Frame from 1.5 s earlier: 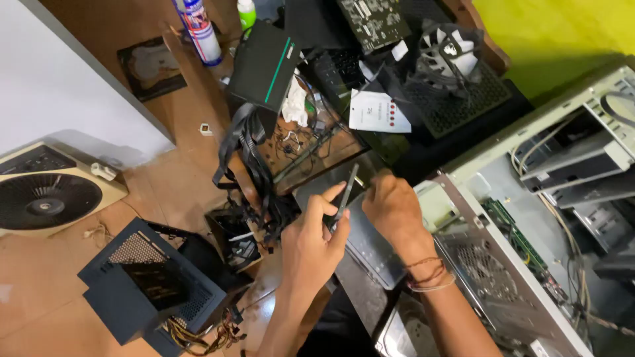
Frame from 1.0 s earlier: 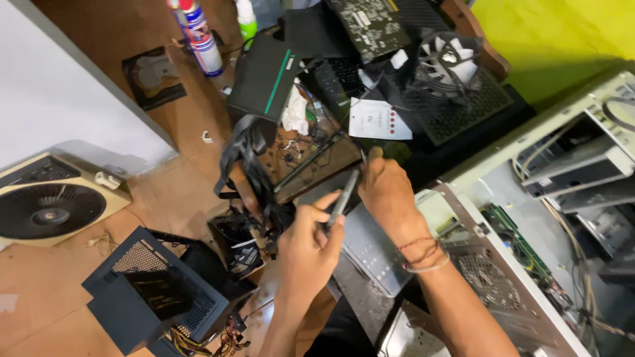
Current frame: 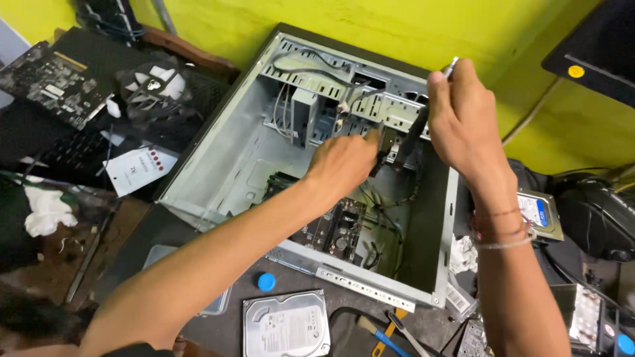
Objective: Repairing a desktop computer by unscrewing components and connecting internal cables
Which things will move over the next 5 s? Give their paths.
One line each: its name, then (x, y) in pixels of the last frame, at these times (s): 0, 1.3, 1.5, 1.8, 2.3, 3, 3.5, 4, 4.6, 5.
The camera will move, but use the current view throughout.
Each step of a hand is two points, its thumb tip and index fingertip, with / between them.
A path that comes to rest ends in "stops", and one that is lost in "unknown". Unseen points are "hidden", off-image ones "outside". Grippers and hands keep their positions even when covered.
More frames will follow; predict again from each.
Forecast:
black and grey screwdriver: (421, 121) (401, 105) (398, 107) (402, 110) (413, 107) (404, 109) hidden hidden hidden hidden
left hand: (354, 151)/(364, 140) (371, 138)/(365, 139) (373, 139)/(367, 140) (375, 142)/(368, 142) (375, 152)/(377, 145) stops
right hand: (435, 72)/(452, 99) (411, 87)/(389, 83) (399, 93)/(388, 88) (395, 93)/(392, 86) (392, 108)/(401, 101) (386, 114)/(386, 111) (392, 108)/(391, 107) (392, 120)/(391, 111) (389, 115)/(387, 107) (403, 107)/(402, 103)

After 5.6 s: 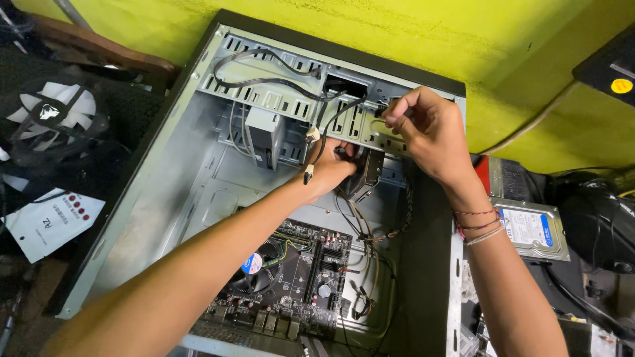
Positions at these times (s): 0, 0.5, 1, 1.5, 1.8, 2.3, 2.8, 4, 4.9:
small silver screw: (383, 120) (377, 120) (376, 121) (369, 134) hidden hidden hidden hidden (362, 135)
right hand: (387, 113)/(395, 115) (381, 123)/(387, 123) (382, 127)/(386, 123) (373, 137)/(377, 125) (370, 134)/(375, 125) (373, 136)/(378, 129) (366, 137)/(372, 131) (373, 147)/(377, 137) (367, 142)/(375, 128)

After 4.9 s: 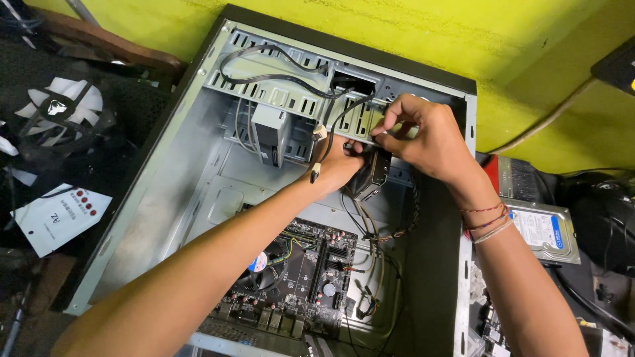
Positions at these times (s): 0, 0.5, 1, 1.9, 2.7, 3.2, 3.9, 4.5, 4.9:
black and grey screwdriver: (401, 107) (401, 107) (401, 107) (401, 107) (401, 107) (401, 107) (401, 107) (401, 107) (414, 113)
right hand: (378, 142)/(386, 128) (380, 140)/(385, 126) (381, 144)/(386, 131) (380, 145)/(386, 136) (379, 139)/(378, 131) (406, 116)/(406, 116) (392, 140)/(388, 130) (381, 139)/(381, 134) (417, 131)/(421, 114)

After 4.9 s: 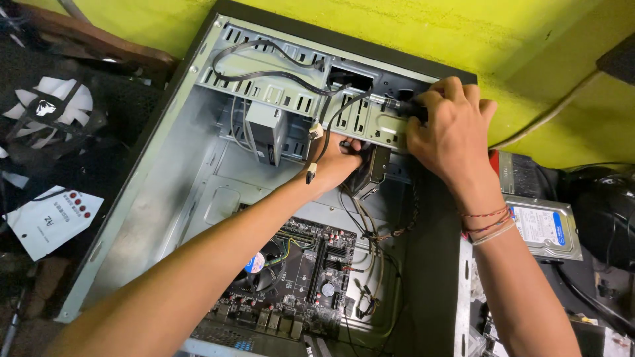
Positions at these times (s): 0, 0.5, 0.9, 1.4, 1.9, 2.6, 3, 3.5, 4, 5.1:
black and grey screwdriver: (413, 109) (441, 102) (469, 53) (441, 72) (432, 79) (421, 84) (420, 90) (430, 88) (419, 95) (413, 97)
right hand: (416, 127)/(421, 109) (417, 108)/(433, 89) (462, 50)/(515, 19) (435, 69)/(477, 35) (426, 76)/(462, 46) (417, 83)/(450, 53) (404, 94)/(450, 57) (414, 90)/(464, 58) (405, 98)/(450, 64) (406, 103)/(437, 68)

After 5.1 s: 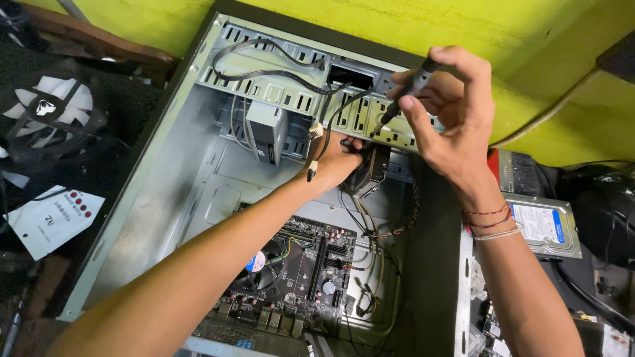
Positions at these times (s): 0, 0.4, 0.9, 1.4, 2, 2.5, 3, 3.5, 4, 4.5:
right hand: (404, 99)/(434, 62) (405, 101)/(434, 65) (392, 103)/(440, 62) (406, 98)/(434, 62) (403, 99)/(428, 65) (385, 109)/(435, 64) (385, 104)/(435, 67) (394, 101)/(426, 57) (409, 98)/(429, 61) (415, 98)/(439, 61)

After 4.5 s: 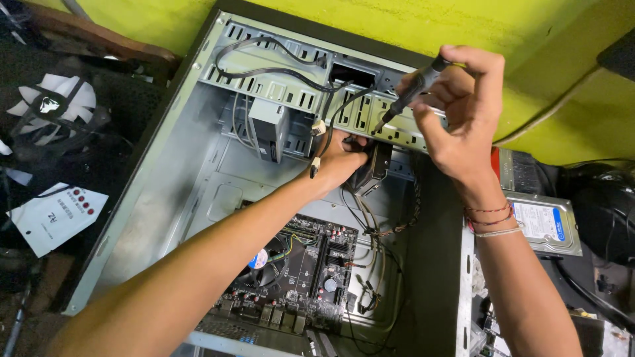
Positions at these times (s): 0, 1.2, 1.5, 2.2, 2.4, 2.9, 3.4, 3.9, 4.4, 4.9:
black and grey screwdriver: (416, 87) (414, 88) (420, 89) (428, 96) (429, 96) (430, 99) (433, 102) (433, 103) (433, 104) (432, 98)
left hand: (363, 158)/(364, 146) (361, 160)/(359, 146) (363, 156)/(364, 150) (363, 154)/(359, 146) (364, 154)/(350, 139) (363, 154)/(358, 137) (364, 155)/(352, 140) (362, 155)/(359, 144) (360, 156)/(363, 148) (368, 148)/(357, 160)
right hand: (420, 98)/(445, 61) (408, 97)/(442, 62) (418, 98)/(450, 66) (425, 98)/(467, 77) (426, 100)/(469, 78) (428, 106)/(472, 81) (432, 111)/(457, 85) (435, 108)/(458, 84) (434, 108)/(456, 85) (434, 103)/(462, 76)

